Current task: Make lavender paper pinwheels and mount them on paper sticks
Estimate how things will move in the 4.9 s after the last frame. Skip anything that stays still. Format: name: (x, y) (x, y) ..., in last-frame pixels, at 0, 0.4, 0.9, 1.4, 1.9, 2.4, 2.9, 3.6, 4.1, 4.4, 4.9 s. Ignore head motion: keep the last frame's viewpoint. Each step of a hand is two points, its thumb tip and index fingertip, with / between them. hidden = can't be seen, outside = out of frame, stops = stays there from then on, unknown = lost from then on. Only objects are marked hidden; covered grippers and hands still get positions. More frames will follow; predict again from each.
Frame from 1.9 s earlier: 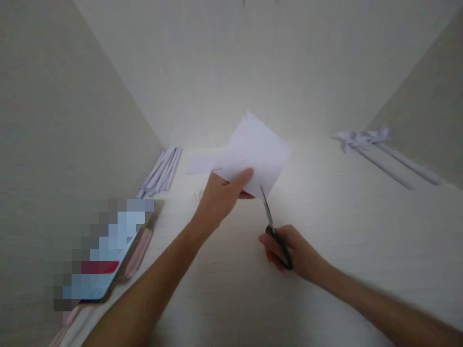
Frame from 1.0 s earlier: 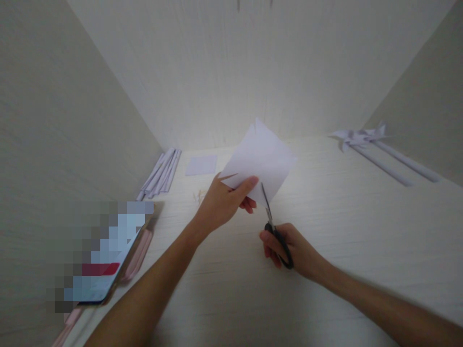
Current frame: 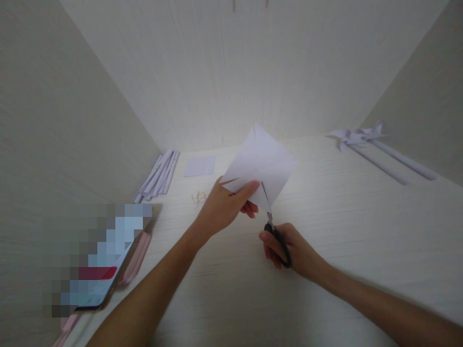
lavender paper square with corner slits: (258, 167) (263, 171) (262, 172) (251, 161) (231, 168) (238, 188) (234, 202) stops
black-handled scissors: (271, 222) (273, 220) (274, 220) (269, 222) (294, 209) (279, 200) (274, 208) (273, 205) (276, 204) (276, 204) (270, 203)
left hand: (259, 182)/(257, 198) (262, 187)/(260, 203) (264, 187)/(261, 203) (254, 174)/(255, 193) (237, 177)/(241, 187) (240, 198)/(242, 207) (250, 208)/(245, 211) (245, 207)/(241, 211) (249, 211)/(246, 215) (245, 209)/(245, 209) (246, 208)/(244, 212)
right hand: (257, 231)/(270, 260) (258, 231)/(268, 258) (257, 231)/(268, 258) (256, 231)/(265, 256) (274, 208)/(263, 217) (257, 207)/(258, 217) (252, 217)/(258, 221) (246, 222)/(253, 220) (246, 217)/(257, 223) stops

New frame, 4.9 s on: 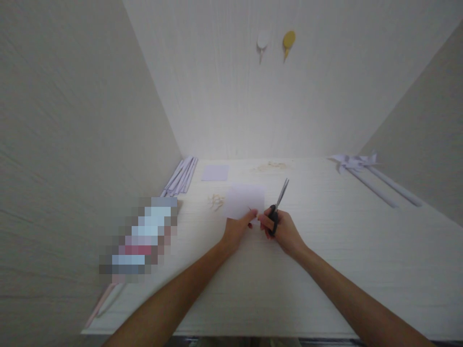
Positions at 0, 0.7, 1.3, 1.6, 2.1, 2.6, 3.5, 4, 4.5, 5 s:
lavender paper square with corner slits: (245, 202) (220, 195) (221, 196) (221, 196) (222, 196) (222, 196) (249, 198) (258, 197) (254, 205) (247, 200)
black-handled scissors: (276, 207) (259, 217) (256, 224) (256, 225) (256, 224) (257, 226) (276, 205) (295, 200) (297, 198) (269, 209)
left hand: (256, 209)/(254, 213) (232, 194)/(233, 196) (234, 195)/(234, 196) (235, 196)/(237, 198) (235, 196)/(236, 198) (235, 196)/(237, 198) (257, 210)/(255, 209) (251, 207)/(251, 208) (257, 214)/(253, 202) (257, 209)/(253, 206)
right hand: (258, 215)/(263, 221) (259, 220)/(264, 235) (253, 229)/(264, 243) (253, 229)/(264, 242) (252, 232)/(261, 243) (252, 231)/(261, 243) (260, 218)/(271, 219) (277, 206)/(285, 208) (279, 203)/(282, 208) (257, 221)/(267, 222)

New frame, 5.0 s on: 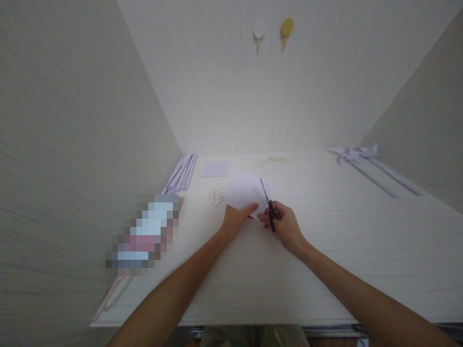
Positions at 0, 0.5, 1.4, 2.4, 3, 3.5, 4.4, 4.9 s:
lavender paper square with corner slits: (247, 195) (243, 193) (247, 191) (249, 191) (247, 193) (219, 188) stops
black-handled scissors: (269, 202) (271, 202) (273, 200) (273, 200) (271, 201) (261, 210) (257, 220) (258, 220)
left hand: (257, 203)/(254, 200) (253, 200)/(249, 199) (257, 204)/(253, 204) (259, 205)/(254, 203) (261, 207)/(257, 206) (233, 188)/(231, 187) (236, 190)/(235, 190) (235, 190)/(234, 190)
right hand: (258, 215)/(268, 216) (258, 216)/(267, 216) (258, 213)/(269, 213) (258, 213)/(271, 215) (258, 214)/(270, 214) (258, 216)/(262, 227) (253, 227)/(260, 237) (254, 228)/(261, 237)

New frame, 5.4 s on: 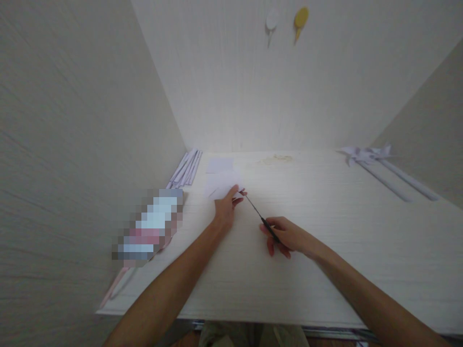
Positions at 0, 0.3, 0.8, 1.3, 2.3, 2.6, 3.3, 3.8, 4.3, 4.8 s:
lavender paper square with corner slits: (224, 185) (234, 185) (258, 195) (266, 199) (255, 188) (258, 189) (252, 186) (252, 185) (253, 188) (244, 187)
black-handled scissors: (263, 220) (268, 202) (284, 193) (301, 187) (288, 193) (289, 192) (276, 197) (278, 196) (279, 196) (274, 195)
left hand: (239, 186)/(237, 185) (245, 189)/(242, 187) (259, 199)/(257, 197) (264, 206)/(264, 206) (259, 198)/(255, 190) (263, 201)/(259, 191) (262, 198)/(259, 196) (263, 200)/(260, 197) (265, 201)/(261, 200) (254, 194)/(249, 192)
right hand: (257, 229)/(263, 236) (260, 212)/(265, 217) (270, 205)/(281, 209) (282, 197)/(291, 199) (274, 201)/(280, 203) (273, 203)/(281, 205) (262, 215)/(272, 212) (262, 212)/(274, 210) (264, 210)/(276, 212) (268, 204)/(271, 208)

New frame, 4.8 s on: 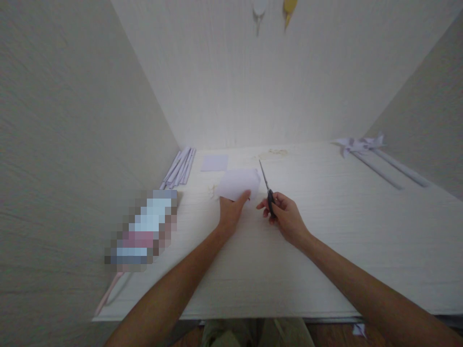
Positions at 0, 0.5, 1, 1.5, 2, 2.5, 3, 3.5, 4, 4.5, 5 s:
lavender paper square with corner slits: (239, 184) (216, 182) (218, 182) (217, 182) (217, 183) (217, 183) (224, 181) (253, 184) (261, 190) (244, 182) (245, 183)
black-handled scissors: (269, 191) (254, 208) (253, 211) (254, 210) (253, 211) (253, 211) (263, 197) (286, 186) (301, 183) (286, 186) (273, 193)
left hand: (248, 191)/(244, 188) (225, 180)/(224, 180) (229, 181)/(228, 182) (229, 182)/(227, 183) (229, 181)/(227, 182) (229, 181)/(227, 182) (234, 182)/(231, 180) (255, 194)/(252, 190) (259, 203)/(258, 205) (254, 193)/(251, 187) (257, 194)/(253, 191)
right hand: (263, 200)/(267, 204) (255, 214)/(260, 227) (251, 216)/(259, 228) (252, 215)/(259, 228) (251, 215)/(259, 228) (250, 217)/(256, 230) (256, 208)/(259, 212) (269, 200)/(276, 200) (281, 191)/(288, 192) (270, 197)/(276, 199) (259, 209)/(268, 209)

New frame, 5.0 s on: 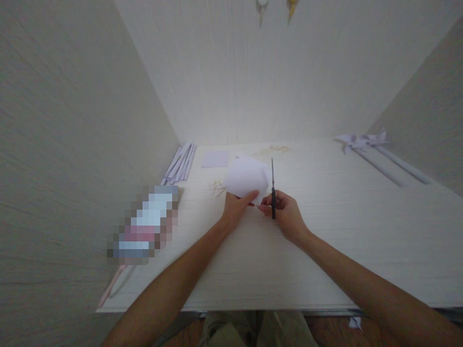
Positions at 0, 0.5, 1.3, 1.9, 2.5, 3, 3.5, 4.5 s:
lavender paper square with corner slits: (246, 179) (248, 180) (249, 181) (239, 175) (217, 176) stops
black-handled scissors: (273, 189) (275, 188) (276, 187) (270, 188) (252, 207) stops
left hand: (257, 190)/(253, 188) (259, 193)/(256, 189) (261, 195)/(256, 189) (250, 187)/(246, 183) (228, 177)/(228, 176) stops
right hand: (260, 205)/(268, 205) (260, 203)/(268, 204) (260, 204)/(270, 204) (260, 200)/(266, 203) (250, 215)/(258, 225) (250, 211)/(258, 222) stops

